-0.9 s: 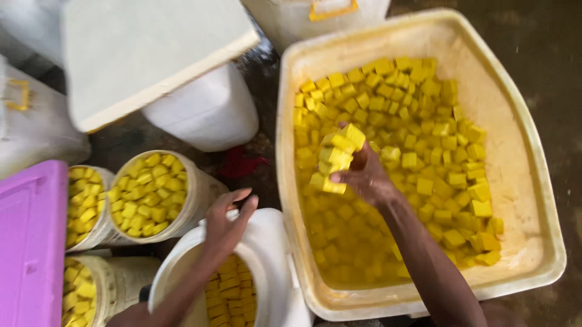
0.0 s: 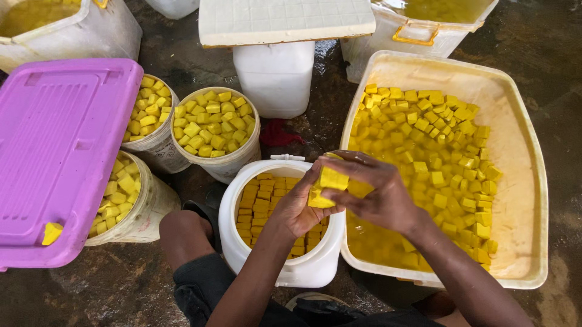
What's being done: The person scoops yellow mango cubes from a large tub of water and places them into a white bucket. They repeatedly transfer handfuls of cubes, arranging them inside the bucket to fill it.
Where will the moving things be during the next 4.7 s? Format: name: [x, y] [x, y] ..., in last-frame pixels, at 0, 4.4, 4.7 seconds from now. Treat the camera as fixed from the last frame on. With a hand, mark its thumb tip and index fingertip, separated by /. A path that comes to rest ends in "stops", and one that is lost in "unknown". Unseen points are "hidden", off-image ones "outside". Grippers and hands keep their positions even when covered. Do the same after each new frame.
white wide-mouth plastic bucket: [282, 225] [312, 257] [281, 215]
right hand: [328, 196]/[326, 157] [253, 269]/[261, 262] [344, 219]/[340, 209]

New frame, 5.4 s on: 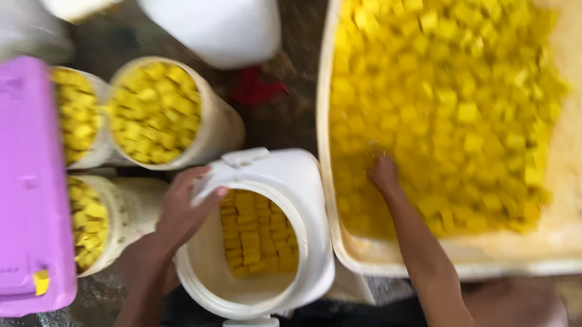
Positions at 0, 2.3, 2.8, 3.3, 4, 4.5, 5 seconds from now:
white wide-mouth plastic bucket: [255, 236] [335, 247] [323, 232] [266, 203] stops
right hand: [365, 158]/[369, 143] [267, 280]/[267, 273] [261, 273]/[261, 267] [415, 191]/[412, 193] [446, 120]/[443, 112] [454, 32]/[441, 29] [461, 11]/[476, 6]

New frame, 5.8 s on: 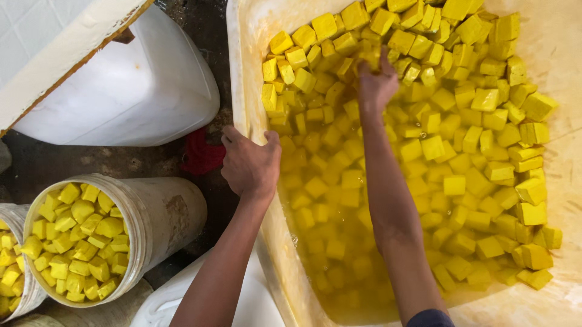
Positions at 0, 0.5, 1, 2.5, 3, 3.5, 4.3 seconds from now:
handful of yellow cubes: [369, 58] [348, 61] [384, 55] [351, 99] [332, 88] [337, 97] [199, 323]
left hand: [268, 133]/[230, 132] [266, 134]/[233, 134] [269, 133]/[237, 134] [267, 133]/[236, 135] [268, 133]/[236, 135] [269, 128]/[230, 125] outside
right hand: [362, 62]/[386, 46] [335, 61]/[367, 44] [367, 61]/[396, 39] [336, 93]/[375, 87] [315, 94]/[355, 70] [335, 96]/[342, 79] [200, 321]/[218, 275]

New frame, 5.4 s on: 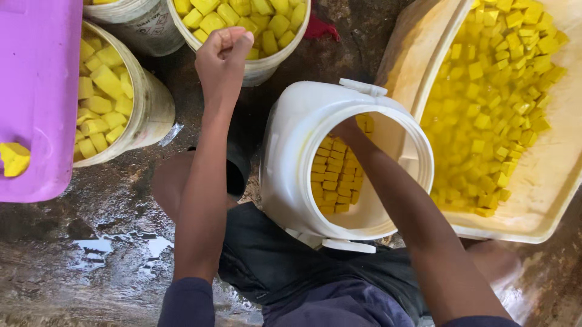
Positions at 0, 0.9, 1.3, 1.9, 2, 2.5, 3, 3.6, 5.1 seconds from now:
white wide-mouth plastic bucket: [346, 165] [344, 173] [342, 178] [340, 173] [338, 173] [303, 162] stops
left hand: [246, 36]/[242, 29] [271, 47]/[266, 36] [280, 50]/[276, 37] [280, 49]/[275, 38] [277, 47]/[272, 37] [283, 65]/[280, 55] [420, 52]/[390, 35] [406, 51]/[381, 54] [405, 55]/[380, 54]
right hand: [312, 126]/[315, 113] [310, 130]/[311, 117] [325, 130]/[326, 120] [320, 133]/[320, 125] [321, 159]/[319, 152] [446, 194]/[441, 187] [453, 148]/[465, 139] [492, 142]/[500, 133] [501, 143]/[516, 138]

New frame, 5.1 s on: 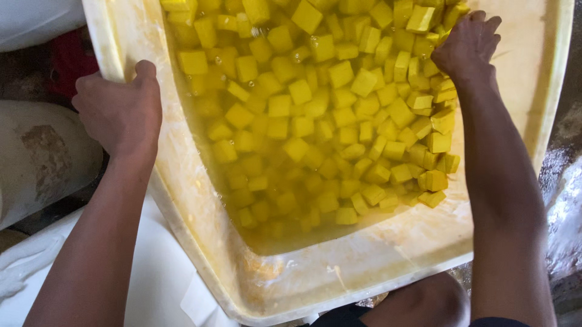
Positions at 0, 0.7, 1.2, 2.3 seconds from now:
handful of yellow cubes: hidden [414, 59] [394, 71] [448, 61]
left hand: [147, 67]/[119, 87] [149, 67]/[133, 88] [149, 63]/[118, 86] [142, 67]/[107, 88]
right hand: [441, 50]/[460, 32] [408, 68]/[423, 50] [382, 88]/[380, 75] [453, 79]/[448, 56]

